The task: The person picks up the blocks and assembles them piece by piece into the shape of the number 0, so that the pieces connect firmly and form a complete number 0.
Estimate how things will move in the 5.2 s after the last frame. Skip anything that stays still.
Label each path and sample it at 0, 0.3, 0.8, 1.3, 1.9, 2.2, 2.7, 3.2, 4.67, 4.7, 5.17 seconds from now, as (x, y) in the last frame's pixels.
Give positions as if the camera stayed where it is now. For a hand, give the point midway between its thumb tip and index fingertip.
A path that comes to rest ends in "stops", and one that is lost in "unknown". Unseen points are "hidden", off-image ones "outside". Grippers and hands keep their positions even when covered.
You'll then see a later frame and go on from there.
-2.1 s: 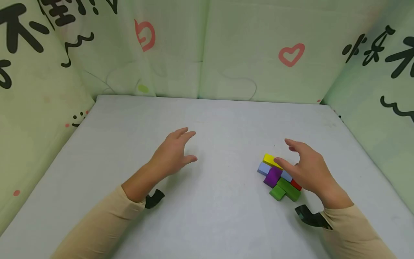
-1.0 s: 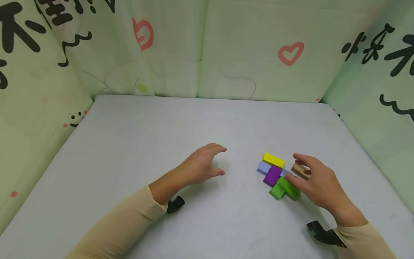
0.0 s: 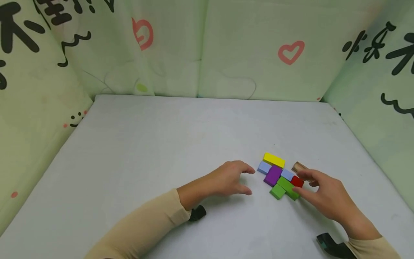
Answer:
left hand: (257, 181) (262, 184) (268, 187) (272, 190) (276, 193) (276, 193) (280, 193) (282, 193) (278, 190) stops
right hand: (298, 182) (298, 184) (298, 188) (298, 189) (298, 190) (298, 189) (298, 189) (298, 190) (290, 194) stops

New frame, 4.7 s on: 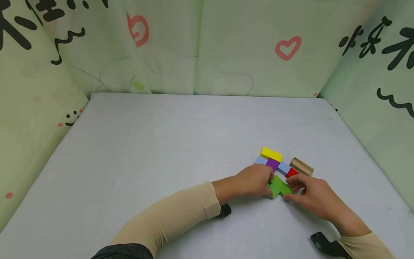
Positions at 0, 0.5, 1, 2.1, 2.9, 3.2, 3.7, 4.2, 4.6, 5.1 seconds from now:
long green block: (282, 186) (282, 186) hidden (281, 188) (280, 189) (281, 189) (280, 190) (279, 192) (278, 192) (275, 192)
small green block: (274, 191) (272, 191) (269, 188) (266, 190) (263, 191) (263, 191) (260, 187) (258, 186) stops
left hand: (276, 186) (276, 186) (272, 184) (270, 188) (268, 188) (268, 188) (265, 184) (263, 183) stops

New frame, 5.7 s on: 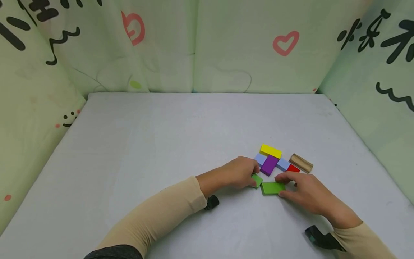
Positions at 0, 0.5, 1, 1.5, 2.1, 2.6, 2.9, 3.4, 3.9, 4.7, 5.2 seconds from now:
left hand: (262, 178) (262, 177) (262, 177) (262, 176) (265, 178) (266, 178) (268, 179) (269, 180) (269, 182) stops

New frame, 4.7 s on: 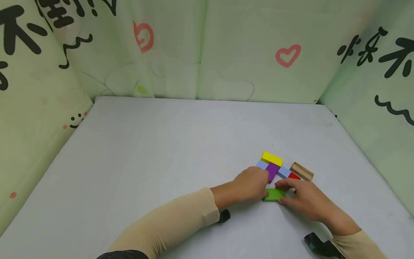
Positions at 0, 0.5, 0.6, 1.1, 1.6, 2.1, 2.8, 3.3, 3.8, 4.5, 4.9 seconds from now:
right hand: (280, 191) (282, 189) (284, 186) (292, 176) (290, 172) (287, 169) (287, 168) (286, 166) (287, 167) (286, 173) (287, 175)

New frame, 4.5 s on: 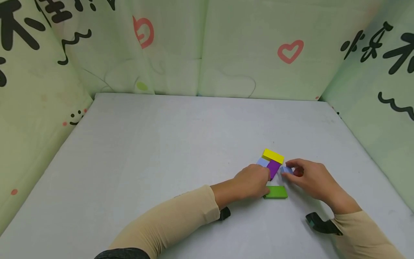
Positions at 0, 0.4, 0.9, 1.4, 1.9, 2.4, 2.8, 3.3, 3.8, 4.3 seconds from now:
light blue square block: (287, 170) (286, 173) (286, 176) (285, 176) (284, 177) (284, 179) stops
right hand: (288, 170) (288, 173) (287, 175) (286, 176) (286, 176) (290, 177) (291, 178) (290, 179) (290, 179) (294, 175)

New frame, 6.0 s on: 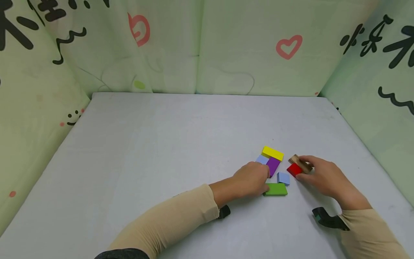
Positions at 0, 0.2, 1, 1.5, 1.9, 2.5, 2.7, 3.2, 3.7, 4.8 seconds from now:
light blue square block: (263, 160) (263, 160) (260, 159) (256, 158) stops
yellow block: (273, 154) (273, 154) (269, 152) (264, 149) (260, 148) stops
small red block: (294, 170) (293, 169) (283, 165) (277, 159) (273, 155) stops
brown wooden block: (299, 163) (298, 163) (288, 157) (282, 153) (278, 150) (278, 150) (280, 152) (282, 155) (283, 157) (284, 161)
right hand: (302, 168) (299, 166) (289, 161) (283, 156) (279, 154) (283, 151) (284, 151) (284, 153) (284, 156) (286, 160)

